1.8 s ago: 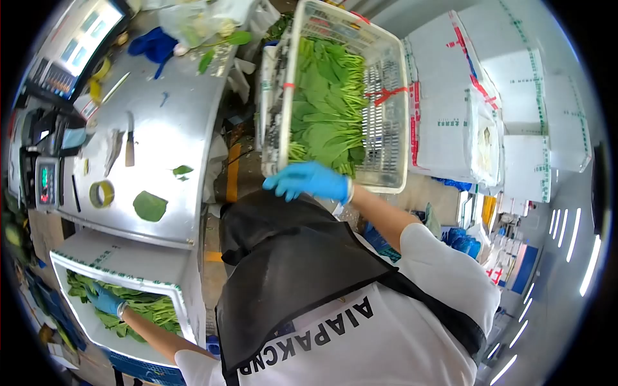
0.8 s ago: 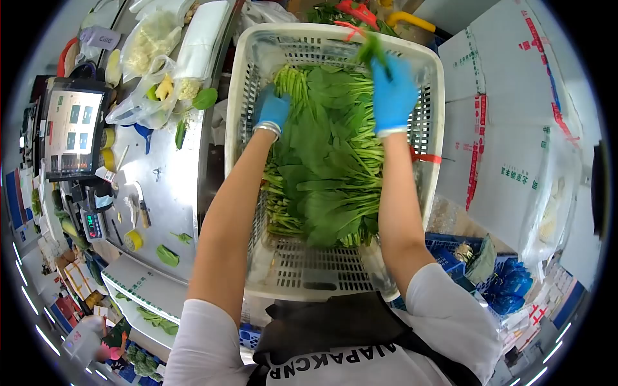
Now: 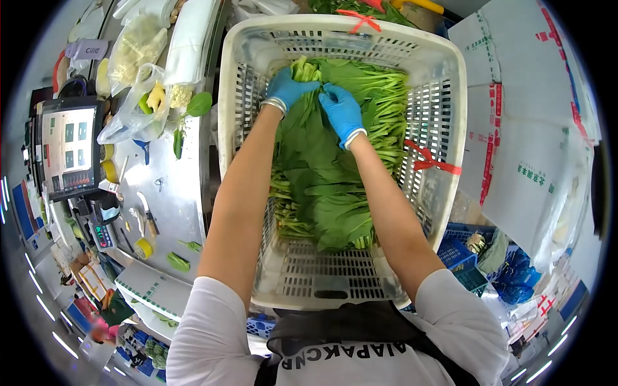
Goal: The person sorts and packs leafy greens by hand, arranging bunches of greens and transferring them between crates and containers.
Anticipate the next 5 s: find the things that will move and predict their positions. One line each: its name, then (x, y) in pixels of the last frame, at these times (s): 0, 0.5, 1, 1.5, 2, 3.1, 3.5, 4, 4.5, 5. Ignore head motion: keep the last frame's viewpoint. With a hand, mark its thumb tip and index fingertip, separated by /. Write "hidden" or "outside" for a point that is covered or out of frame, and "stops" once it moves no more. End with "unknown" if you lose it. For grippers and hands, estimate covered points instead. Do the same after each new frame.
bunch of leafy greens: (304, 106) (306, 108) (311, 132) (332, 181) (334, 257) (187, 343) (194, 348) (187, 361) (171, 361) (186, 315)
thin leafy stalk: hidden hidden hidden hidden hidden (197, 351) (203, 353) (193, 362) (96, 327) (103, 287)
left hand: (312, 84)/(302, 71) (318, 91)/(318, 79) (323, 154)/(296, 98) (343, 196)/(329, 147) (357, 290)/(311, 225) (169, 344)/(167, 329) (180, 348)/(175, 333) (176, 350)/(174, 344) (160, 365)/(156, 357) (195, 318)/(185, 313)
right hand: (321, 95)/(328, 86) (319, 98)/(328, 84) (324, 149)/(342, 102) (337, 177)/(333, 147) (316, 283)/(334, 223) (153, 333)/(159, 325) (167, 345)/(158, 329) (168, 358)/(167, 360) (115, 329)/(113, 322) (131, 297)/(129, 286)

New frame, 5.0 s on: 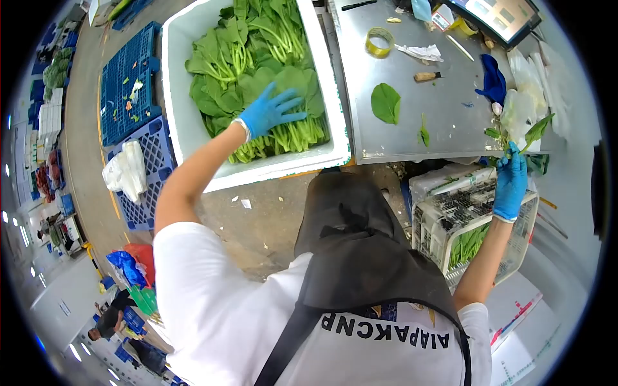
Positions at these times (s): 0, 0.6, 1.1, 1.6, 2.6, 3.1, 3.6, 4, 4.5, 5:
bunch of leafy greens: (462, 252) (462, 252) (462, 252) (465, 253) (475, 250) (476, 249) (479, 246) (472, 250) (473, 249) (517, 265)
thin leafy stalk: (536, 131) (555, 222) hidden hidden hidden hidden hidden hidden hidden hidden
left hand: (272, 121)/(308, 113) (431, 163)/(443, 144) (461, 254)/(457, 251) (463, 259)/(459, 259) (457, 248)/(454, 256) (459, 250)/(456, 252) (466, 262)/(452, 255) (462, 256)/(460, 258) (468, 252)/(464, 253) (511, 288)/(497, 263)
right hand: (516, 157)/(512, 144) (539, 235)/(541, 229) (472, 256)/(471, 257) (455, 260)/(460, 258) (480, 247)/(478, 252) (477, 246)/(479, 246) (462, 268)/(471, 255) (476, 245)/(473, 243) (479, 244)/(474, 237) (510, 281)/(506, 273)

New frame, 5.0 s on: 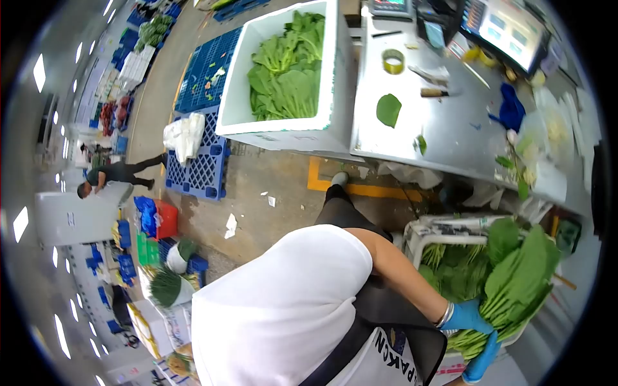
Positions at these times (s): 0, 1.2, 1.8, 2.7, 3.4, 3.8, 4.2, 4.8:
bunch of leafy greens: (504, 294) (249, 78) (252, 80) (271, 83) (268, 83) (268, 86) (273, 91) (265, 77)
left hand: (490, 330)/(482, 301) (250, 83)/(264, 84) (248, 86)/(259, 89) (263, 99)/(255, 91) (250, 97)/(253, 96) (248, 95)/(252, 94) (252, 96)/(254, 94) (268, 83)/(263, 60)
right hand: (495, 336)/(494, 327) (283, 68)/(293, 86) (284, 78)/(283, 79) (298, 88)/(304, 90) (289, 88)/(295, 66) (287, 97)/(288, 93) (266, 88)/(268, 81) (318, 102)/(320, 102)

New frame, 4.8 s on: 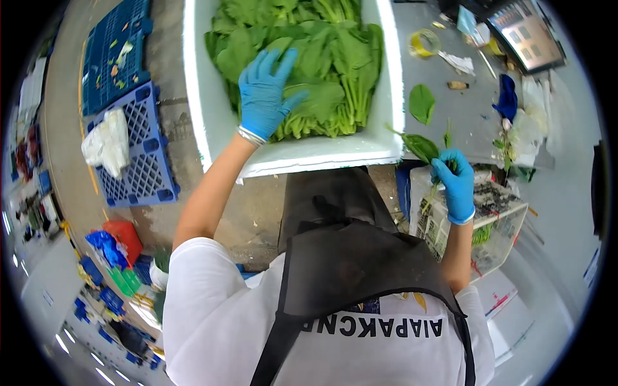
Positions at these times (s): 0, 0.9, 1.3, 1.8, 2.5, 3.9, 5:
bunch of leafy greens: (311, 87) (328, 94) (328, 94) (328, 94) (328, 94) (328, 94) hidden
dark green leaf with stem: (423, 149) (534, 241) hidden hidden hidden hidden hidden
small green leaf: hidden hidden hidden (318, 86) (440, 171) hidden hidden
small handful of green stalks: hidden hidden hidden hidden hidden (463, 242) (492, 241)
left hand: (306, 92)/(296, 51) (468, 200)/(476, 192) (384, 135)/(373, 133) (336, 115)/(324, 109) (420, 180)/(426, 174) (455, 245)/(458, 237) (493, 237)/(496, 239)
right hand: (431, 162)/(433, 161) (531, 251)/(531, 247) (501, 247)/(500, 240) (524, 206)/(522, 194) (452, 191)/(440, 161) (470, 250)/(473, 246) (481, 245)/(485, 243)

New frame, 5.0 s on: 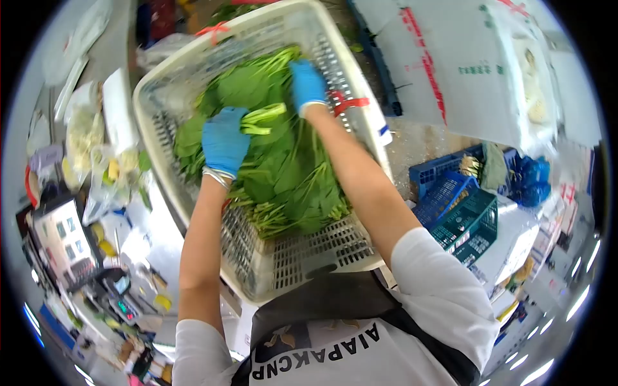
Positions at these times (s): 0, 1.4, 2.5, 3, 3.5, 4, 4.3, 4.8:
large bunch of leafy greens: (263, 85) (276, 110) (273, 105) (272, 108) (272, 105) (249, 136) (247, 167) (186, 357)
left hand: (242, 131)/(243, 113) (282, 82)/(274, 58) (294, 83)/(277, 54) (299, 78)/(294, 45) (283, 89)/(287, 65) (245, 158)/(235, 106) (245, 188)/(214, 151) (222, 368)/(216, 382)
right hand: (298, 76)/(291, 66) (308, 120)/(304, 125) (296, 97)/(300, 96) (298, 96)/(306, 95) (296, 97)/(304, 93) (255, 152)/(270, 103) (259, 200)/(257, 124) (235, 372)/(220, 378)

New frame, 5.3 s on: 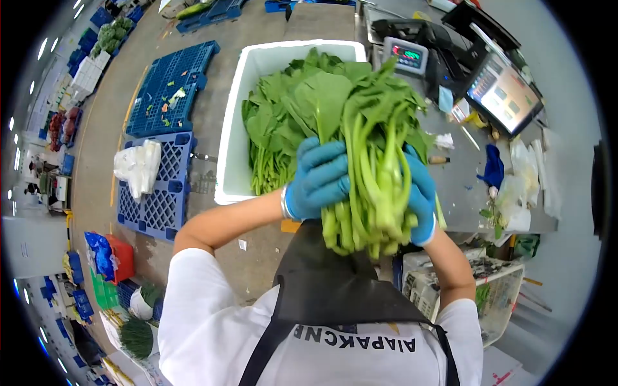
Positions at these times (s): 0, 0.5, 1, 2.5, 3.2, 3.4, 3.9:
large bunch of leafy greens: (365, 150) (301, 85) (306, 86) (306, 89) (345, 99) stops
bunch of long-stemmed greens: hidden hidden hidden hidden (456, 326) (430, 323) (437, 322)
left hand: (350, 189)/(353, 179) (249, 114)/(262, 105) (288, 102)/(274, 81) (271, 103)/(265, 97) (470, 290)/(477, 287) (466, 325)/(472, 323) (438, 324)/(441, 322)
right hand: (392, 203)/(385, 175) (340, 127)/(323, 117) (330, 97)/(323, 95) (303, 131)/(305, 116) (477, 325)/(479, 320) (452, 327)/(451, 325) (457, 317)/(454, 324)

